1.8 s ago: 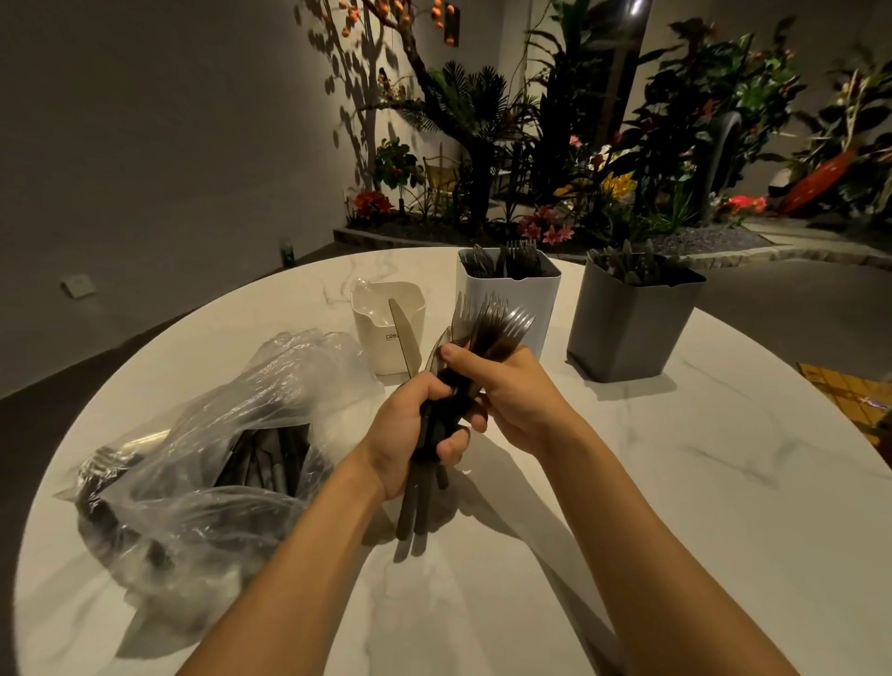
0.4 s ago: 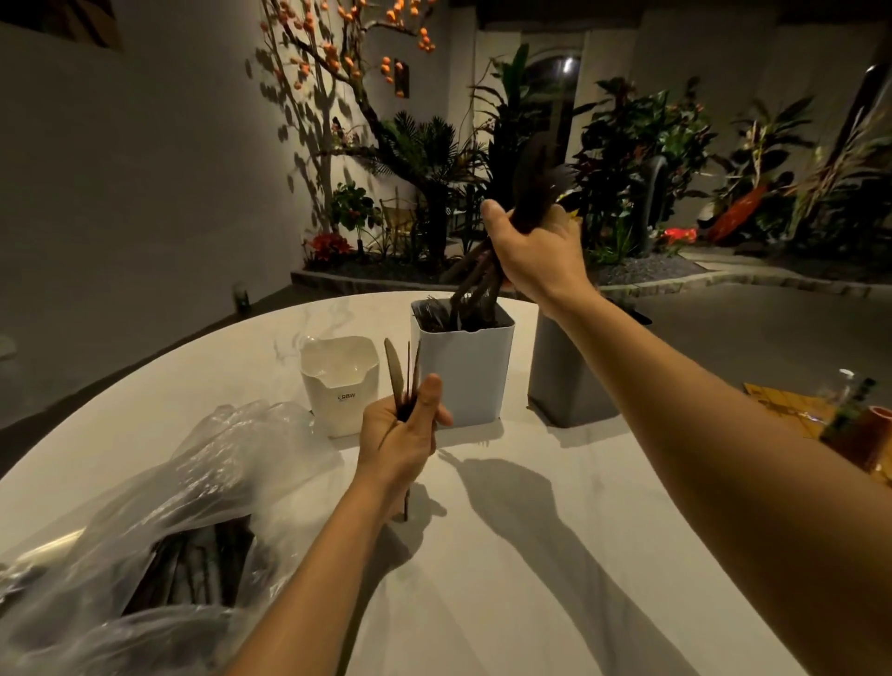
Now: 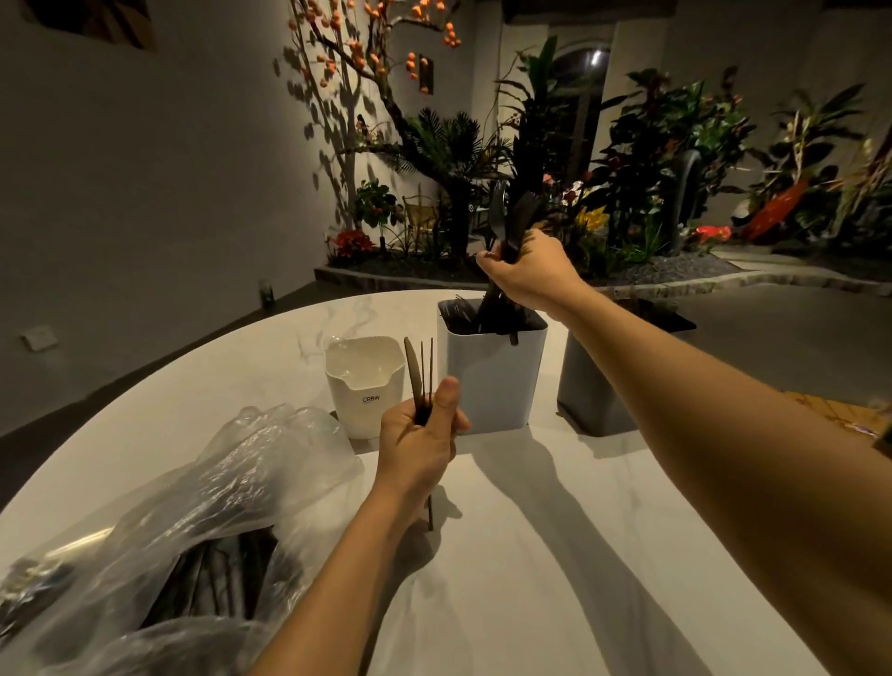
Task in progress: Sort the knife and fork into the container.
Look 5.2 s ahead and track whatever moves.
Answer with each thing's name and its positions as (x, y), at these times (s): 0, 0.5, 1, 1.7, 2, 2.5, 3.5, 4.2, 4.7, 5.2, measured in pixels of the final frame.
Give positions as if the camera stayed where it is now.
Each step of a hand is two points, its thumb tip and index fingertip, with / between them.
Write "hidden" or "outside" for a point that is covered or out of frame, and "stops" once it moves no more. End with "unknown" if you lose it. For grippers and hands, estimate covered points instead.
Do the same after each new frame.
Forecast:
bunch of black plastic forks: (510, 254) (486, 258) (510, 263) (498, 314) hidden hidden hidden hidden hidden hidden
bunch of dark plastic knives: (424, 424) (418, 422) (423, 422) (431, 424) (426, 429) (498, 451) (736, 212) (646, 309) hidden hidden
left hand: (451, 375)/(466, 420) (442, 376)/(459, 417) (447, 381)/(463, 420) (459, 391)/(468, 431) (456, 399)/(464, 438) (503, 435)/(522, 474) (717, 287)/(685, 255) (657, 329)/(643, 282) (624, 309)/(634, 299) (378, 471)/(404, 481)
right hand: (475, 252)/(491, 263) (451, 246)/(469, 272) (482, 256)/(496, 269) (471, 270)/(504, 239) (486, 336)/(491, 335) (515, 385)/(508, 399) (717, 210)/(716, 226) (641, 324)/(661, 326) (660, 308)/(668, 298) (428, 426)/(422, 417)

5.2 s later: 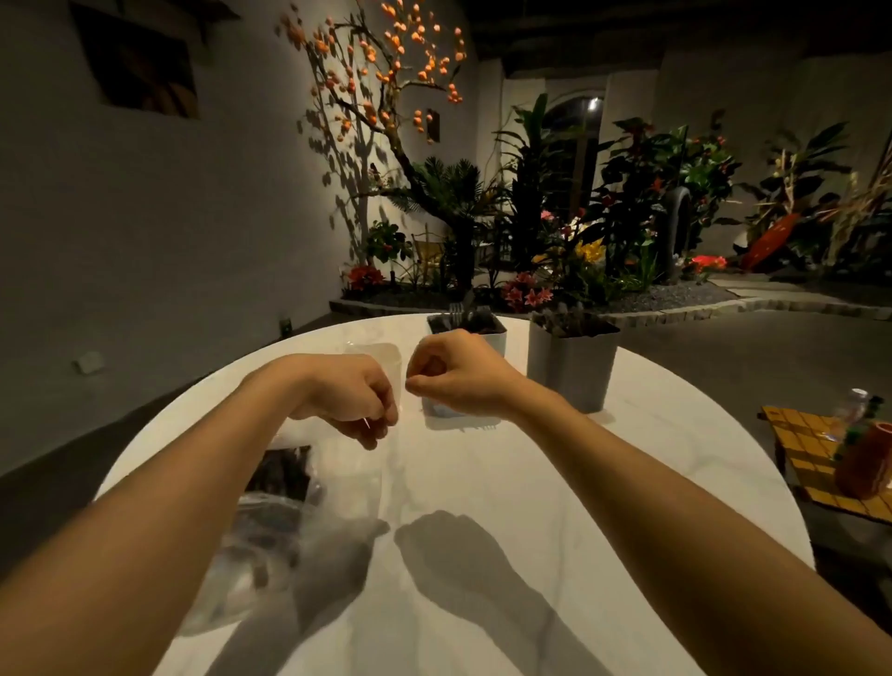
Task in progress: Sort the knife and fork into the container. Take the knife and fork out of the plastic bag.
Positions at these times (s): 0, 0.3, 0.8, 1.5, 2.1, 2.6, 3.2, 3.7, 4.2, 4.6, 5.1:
clear plastic bag of cutlery: (272, 523) (272, 523) (266, 522) (254, 521) (240, 530) (239, 526) (254, 526) (268, 519) (247, 512) (245, 496) (258, 506)
bunch of mixed dark forks and knives: hidden hidden (284, 489) (284, 489) (282, 501) (288, 492) (304, 469) (323, 449) (345, 436) (345, 453) (394, 448)
left hand: (377, 413)/(393, 422) (255, 473)/(287, 478) (234, 532)/(236, 493) (262, 537)/(250, 477) (266, 543)/(270, 488) (276, 530)/(287, 481) (287, 517)/(278, 471) (296, 501)/(280, 471) (348, 506)/(330, 512) (358, 563)/(365, 518) (367, 519)/(351, 521)
right hand: (407, 380)/(404, 376) (306, 442)/(290, 441) (333, 506)/(344, 487) (266, 491)/(296, 486) (251, 495)/(263, 502) (265, 494)/(270, 504) (304, 468)/(303, 475) (338, 445)/(332, 455) (336, 436)/(336, 446) (348, 457)/(348, 466) (395, 460)/(395, 464)

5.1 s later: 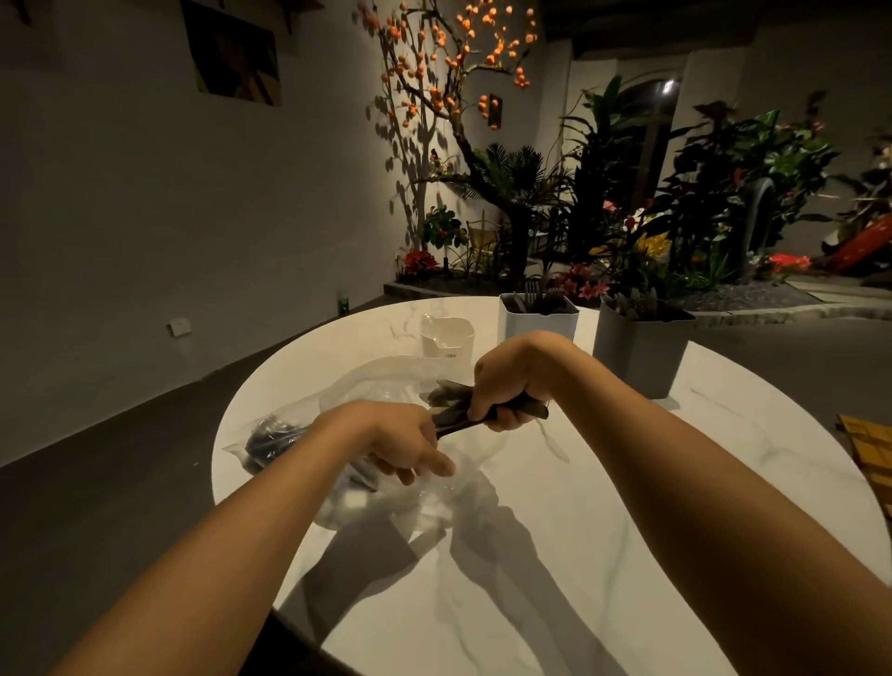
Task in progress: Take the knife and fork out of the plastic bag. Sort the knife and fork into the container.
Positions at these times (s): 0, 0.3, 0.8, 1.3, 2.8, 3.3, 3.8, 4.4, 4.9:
clear plastic bag of cutlery: (355, 446) (352, 456) (336, 441) stops
bunch of mixed dark forks and knives: (477, 406) (523, 399) (565, 366) (506, 365) (433, 383) (427, 390) (428, 395) (434, 389) (414, 382)
small clear plastic spoons: hidden hidden hidden hidden (464, 519) (464, 519) (463, 520) (493, 416) (515, 420)
left hand: (454, 462)/(437, 465) (498, 442)/(463, 475) (563, 368)/(533, 404) (541, 354)/(530, 360) (456, 372)/(455, 369) (450, 378)/(448, 378) (452, 383)/(450, 383) (459, 376)/(455, 377) (436, 361)/(439, 359)
right hand: (479, 415)/(477, 421) (525, 410)/(522, 418) (563, 380)/(556, 387) (505, 387)/(503, 377) (484, 431)/(462, 426) (491, 460)/(473, 468) (468, 507)/(454, 497) (488, 433)/(483, 435) (496, 426)/(489, 426)

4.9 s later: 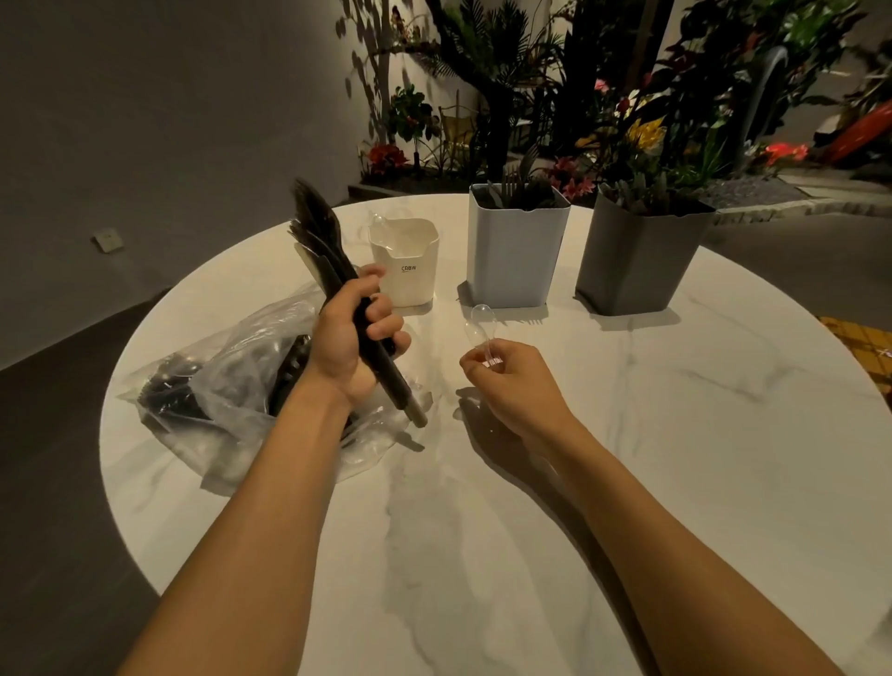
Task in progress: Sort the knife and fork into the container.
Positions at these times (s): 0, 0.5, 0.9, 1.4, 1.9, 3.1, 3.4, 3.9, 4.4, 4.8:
bunch of mixed dark forks and knives: (355, 307) (370, 319) (413, 332) (426, 342) (430, 338) (427, 341) (432, 345) (406, 332) (394, 328) (388, 322)
small clear plastic spoons: (488, 348) (478, 325) (494, 315) (497, 316) (500, 315) (509, 316) (502, 320) (552, 291) (477, 317) (490, 346)
left hand: (383, 278)/(387, 274) (394, 311)/(406, 292) (434, 339)/(462, 318) (445, 340)/(457, 336) (452, 328)/(460, 333) (447, 325)/(451, 329) (458, 333)/(479, 335) (422, 315)/(424, 320) (402, 311)/(407, 315) (411, 294)/(409, 304)
right hand: (465, 357)/(457, 356) (440, 333)/(434, 335) (441, 324)/(446, 319) (454, 322)/(450, 321) (461, 315)/(454, 328) (454, 324)/(461, 323) (453, 334)/(451, 323) (516, 286)/(499, 296) (457, 319)/(445, 354) (470, 342)/(456, 367)

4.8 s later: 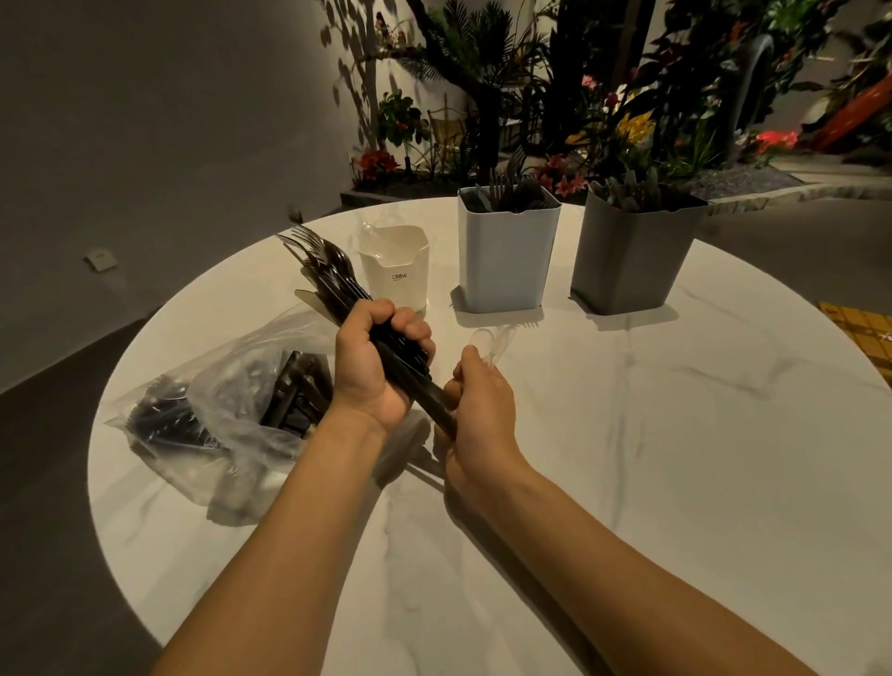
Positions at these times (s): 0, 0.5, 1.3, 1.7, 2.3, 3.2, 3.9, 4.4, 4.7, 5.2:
bunch of mixed dark forks and knives: (379, 334) (432, 329) (452, 341) (452, 340) (436, 345) (450, 348) (440, 342) (370, 292) (343, 287) (349, 285)
small clear plastic spoons: (485, 354) (515, 343) (529, 320) (531, 317) (518, 315) (525, 321) (511, 312) (486, 254) (434, 193) (394, 197)
left hand: (402, 305)/(399, 316) (467, 313)/(460, 331) (460, 357)/(500, 350) (482, 356)/(501, 360) (462, 351)/(493, 360) (461, 374)/(495, 363) (456, 362)/(469, 365) (407, 280)/(413, 288) (369, 274)/(372, 298) (374, 276)/(383, 303)
right hand: (465, 351)/(451, 377) (484, 334)/(461, 354) (473, 331)/(466, 332) (467, 332)/(472, 336) (483, 317)/(467, 332) (463, 321)/(473, 331) (463, 320)/(463, 318) (461, 249)/(446, 300) (401, 189)/(410, 241) (368, 205)/(393, 225)

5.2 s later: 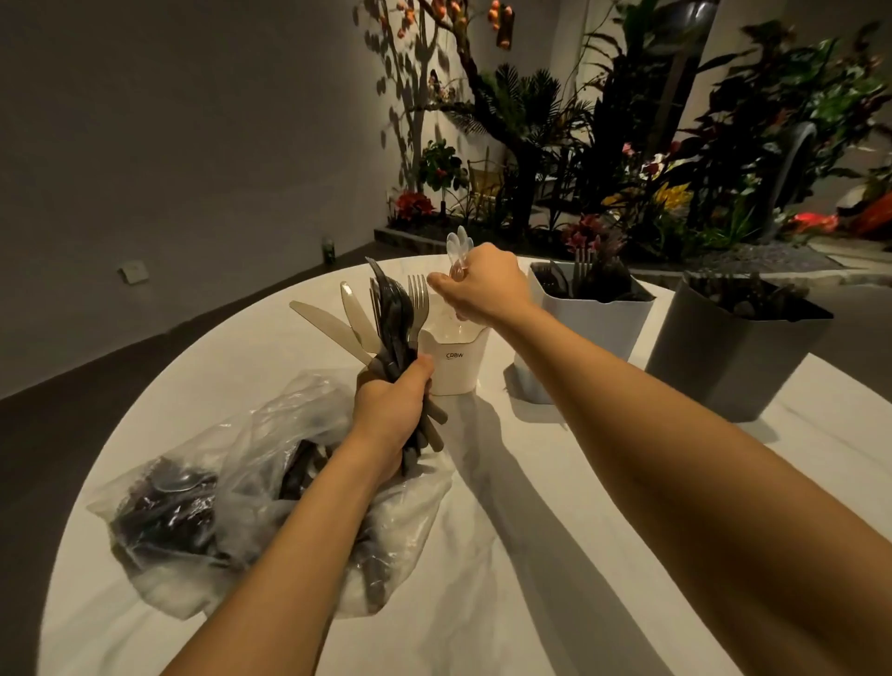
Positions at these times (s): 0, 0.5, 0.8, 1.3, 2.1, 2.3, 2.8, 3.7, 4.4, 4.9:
bunch of mixed dark forks and knives: (397, 362) (392, 360) (392, 358) (469, 384) (548, 463) (540, 457) (526, 459) (570, 480) stops
left hand: (427, 354)/(434, 387) (424, 351)/(428, 384) (425, 352)/(430, 384) (497, 396)/(511, 410) (574, 464)/(589, 461) (565, 456)/(583, 448) (556, 446)/(578, 464) (583, 496)/(612, 508) (577, 457)/(591, 471) (574, 462)/(599, 459)
right hand: (429, 271)/(452, 295) (430, 319)/(452, 305) (454, 304)/(456, 298) (474, 367)/(477, 385) (594, 437)/(564, 458) (595, 429)/(562, 447) (581, 432)/(583, 442) (569, 457)/(563, 448) (592, 446)/(577, 464) (594, 439)/(582, 438)

